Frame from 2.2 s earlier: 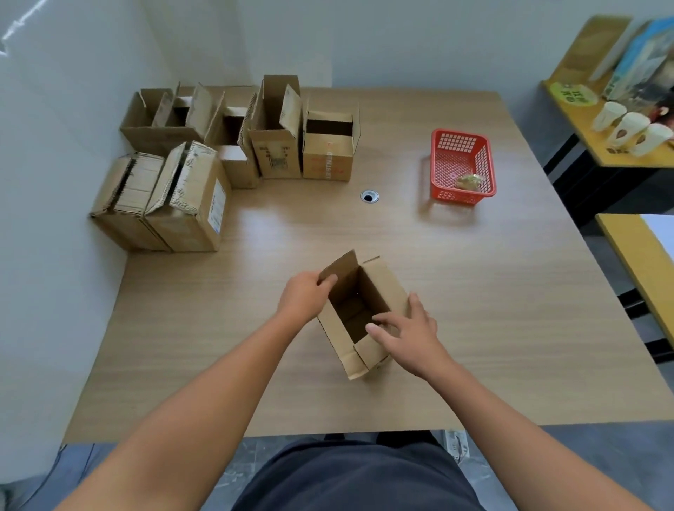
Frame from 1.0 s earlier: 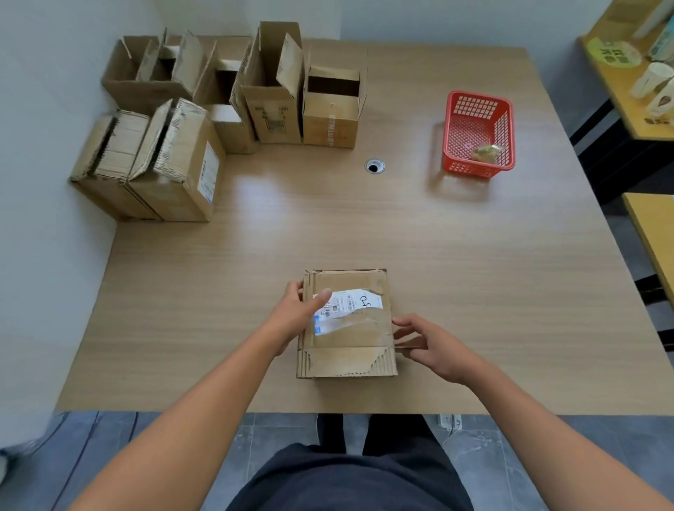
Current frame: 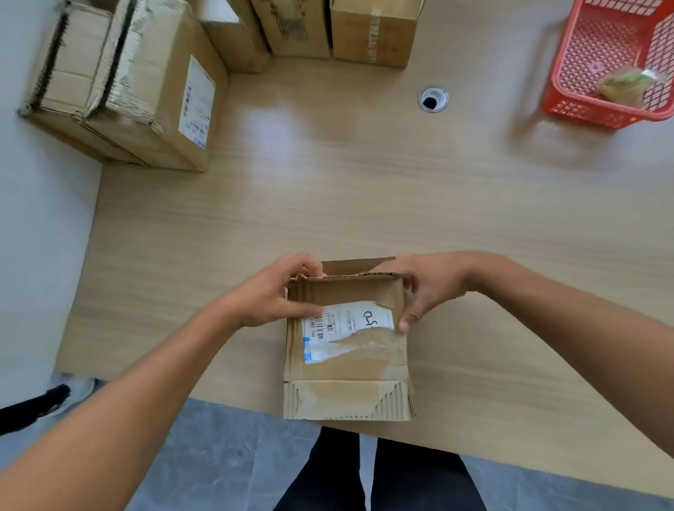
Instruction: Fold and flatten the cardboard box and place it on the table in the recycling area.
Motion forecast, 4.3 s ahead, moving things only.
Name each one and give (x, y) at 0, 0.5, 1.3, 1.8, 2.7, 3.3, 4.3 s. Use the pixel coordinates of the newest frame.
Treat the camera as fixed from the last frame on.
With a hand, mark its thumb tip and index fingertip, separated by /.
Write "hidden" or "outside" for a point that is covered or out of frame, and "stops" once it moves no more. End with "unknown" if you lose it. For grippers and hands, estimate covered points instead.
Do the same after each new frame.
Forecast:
small cardboard box with white label and black print: (348, 339) (333, 326) (334, 345) (344, 344) outside outside outside
left hand: (320, 312)/(323, 276) (297, 298)/(284, 267) (299, 323)/(285, 300) (305, 317)/(276, 304) outside outside outside
right hand: (396, 328)/(363, 287) (380, 311)/(395, 256) (375, 340)/(428, 282) (376, 364)/(401, 319) outside unknown

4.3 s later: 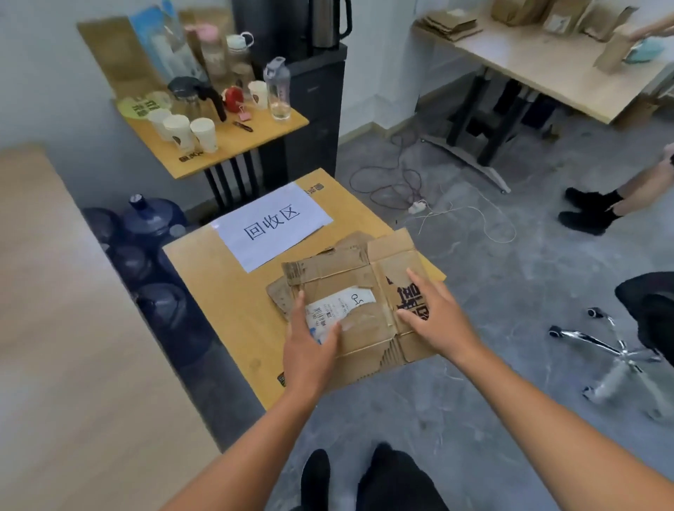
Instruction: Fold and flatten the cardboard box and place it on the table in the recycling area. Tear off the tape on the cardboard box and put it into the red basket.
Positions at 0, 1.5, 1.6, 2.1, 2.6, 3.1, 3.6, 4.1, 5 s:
small cardboard box with white label and black print: (360, 309) (350, 272) (350, 272) hidden hidden hidden hidden hidden hidden
left hand: (337, 322)/(302, 289) (191, 366)/(149, 360) (132, 430)/(78, 428) unknown
right hand: (399, 309)/(409, 269) (237, 324)/(216, 299) (182, 376)/(155, 346) outside unknown

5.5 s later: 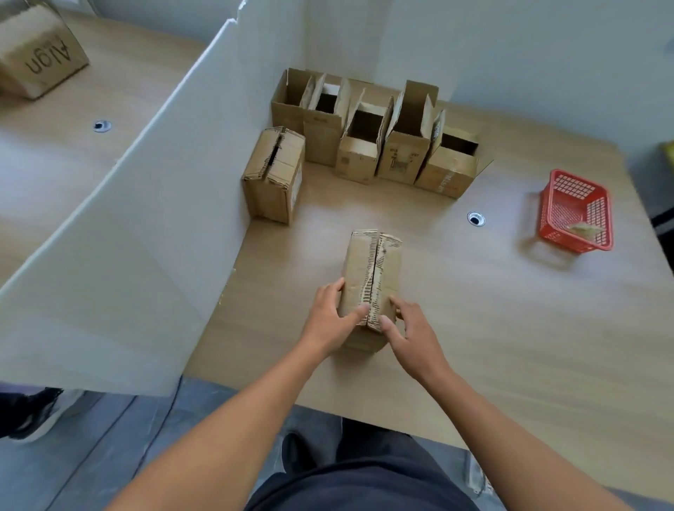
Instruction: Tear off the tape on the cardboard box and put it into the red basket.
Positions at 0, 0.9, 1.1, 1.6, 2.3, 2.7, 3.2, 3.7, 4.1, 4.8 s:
taped brown cardboard box with torn flap edges: (372, 287) (412, 305) (404, 303) (413, 305) (410, 304) (405, 294) (414, 301) (432, 288) (451, 284) (436, 301)
strip of clear packing tape: hidden hidden hidden hidden hidden hidden hidden hidden (487, 232) (446, 249)
left hand: (368, 305)/(342, 280) (402, 311)/(407, 317) (396, 312)/(395, 309) (407, 309)/(385, 280) (406, 291)/(386, 273) (409, 251)/(400, 234) (406, 231)/(396, 238) (419, 224)/(415, 242) (464, 290)/(462, 284) (432, 263)/(423, 248)
right hand: (380, 319)/(390, 299) (437, 328)/(449, 325) (426, 320)/(451, 309) (476, 308)/(471, 282) (437, 313)/(463, 291) (431, 298)/(456, 275) (453, 362)/(465, 293) (495, 310)/(502, 270) (521, 266)/(507, 249) (472, 288)/(478, 275)

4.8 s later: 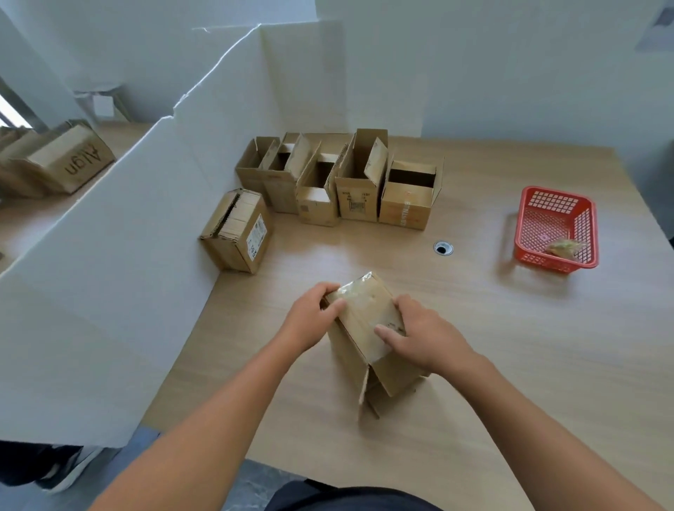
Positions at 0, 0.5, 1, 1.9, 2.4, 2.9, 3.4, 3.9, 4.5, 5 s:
taped brown cardboard box with torn flap edges: (374, 339) (370, 344) (363, 345) (365, 350) (363, 355) (362, 356) (365, 357) (363, 356) (354, 356) (352, 355)
strip of clear packing tape: (356, 287) (352, 301) (352, 303) (348, 309) (344, 317) (344, 317) (345, 318) (346, 315) (329, 304) (329, 309)
left hand: (343, 302)/(339, 287) (327, 331)/(337, 323) (322, 325)/(321, 327) (323, 326)/(321, 328) (324, 304)/(338, 311) (333, 328)/(335, 312) (328, 304)/(333, 317) (336, 310)/(342, 309) (325, 292)/(337, 287) (334, 294)/(337, 300)
right hand: (377, 325)/(393, 310) (372, 320)/(375, 292) (352, 335)/(374, 294) (343, 331)/(372, 297) (340, 345)/(366, 301) (340, 346)/(365, 303) (340, 349)/(364, 305) (337, 350)/(359, 306) (333, 359)/(350, 311) (332, 361)/(349, 312)

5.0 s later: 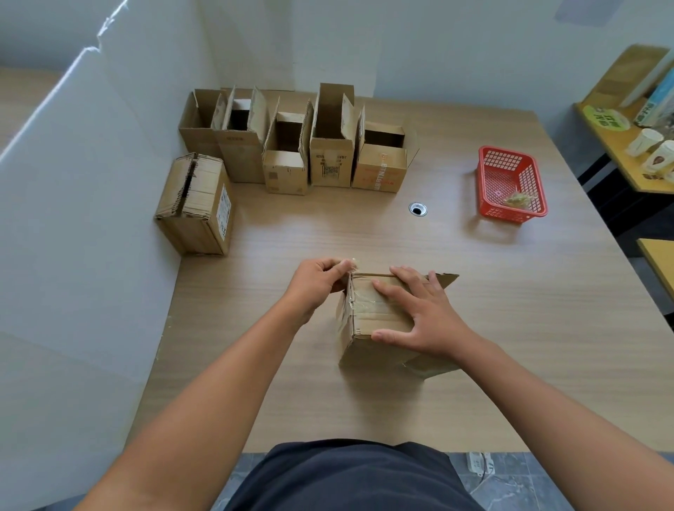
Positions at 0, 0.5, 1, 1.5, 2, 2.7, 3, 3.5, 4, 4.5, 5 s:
taped brown cardboard box with torn flap edges: (390, 323) (392, 325) (392, 327) (395, 327) (394, 328) (404, 331) (425, 320) (473, 323) (494, 326) (489, 330) (470, 334)
strip of clear packing tape: (349, 280) (331, 269) (356, 295) (361, 300) (334, 303) (345, 313) (374, 290) (487, 308) (513, 317) (484, 311) (472, 322)
left hand: (352, 264)/(356, 270) (347, 276)/(332, 262) (361, 310)/(359, 283) (364, 306)/(365, 299) (368, 305)/(343, 303) (359, 305)/(351, 299) (391, 286)/(379, 271) (509, 322)/(487, 306) (507, 318)/(503, 314) (486, 319)/(483, 297) (486, 336)/(461, 311)
right hand: (375, 332)/(372, 281) (375, 333)/(384, 272) (374, 333)/(375, 283) (374, 338)/(378, 288) (372, 336)/(378, 285) (377, 352)/(380, 277) (415, 336)/(423, 257) (515, 366)/(516, 289) (535, 372)/(533, 313) (522, 375)/(513, 307) (507, 382)/(491, 325)

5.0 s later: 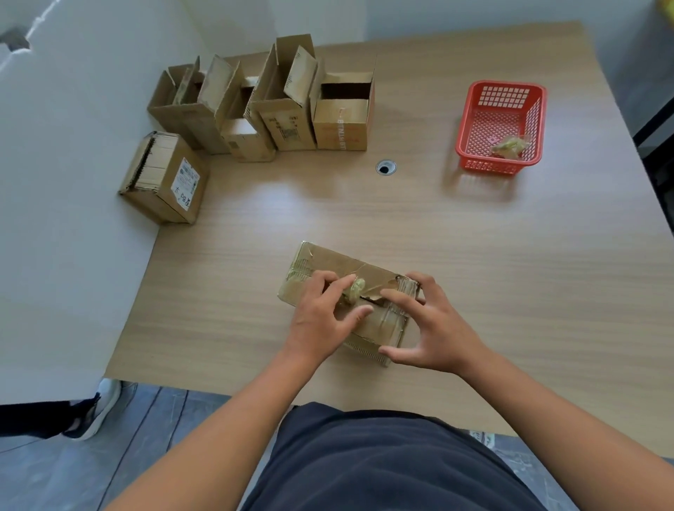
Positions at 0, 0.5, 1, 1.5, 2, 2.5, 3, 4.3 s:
strip of clear packing tape: (355, 289) (348, 270) (345, 277) (339, 278) (331, 274) (327, 270) (319, 265) (312, 259)
left hand: (364, 303)/(349, 277) (359, 283)/(346, 263) (338, 283)/(341, 271) (346, 284)/(338, 274) (344, 285)/(333, 271) (332, 280)/(328, 269) (318, 275)/(318, 263) (311, 260)/(307, 265)
right hand: (382, 352)/(381, 292) (385, 334)/(385, 286) (382, 343)/(389, 302) (370, 322)/(386, 295) (361, 312)/(375, 288) (359, 312)/(366, 275) (356, 315)/(365, 275) (327, 291)/(350, 251)

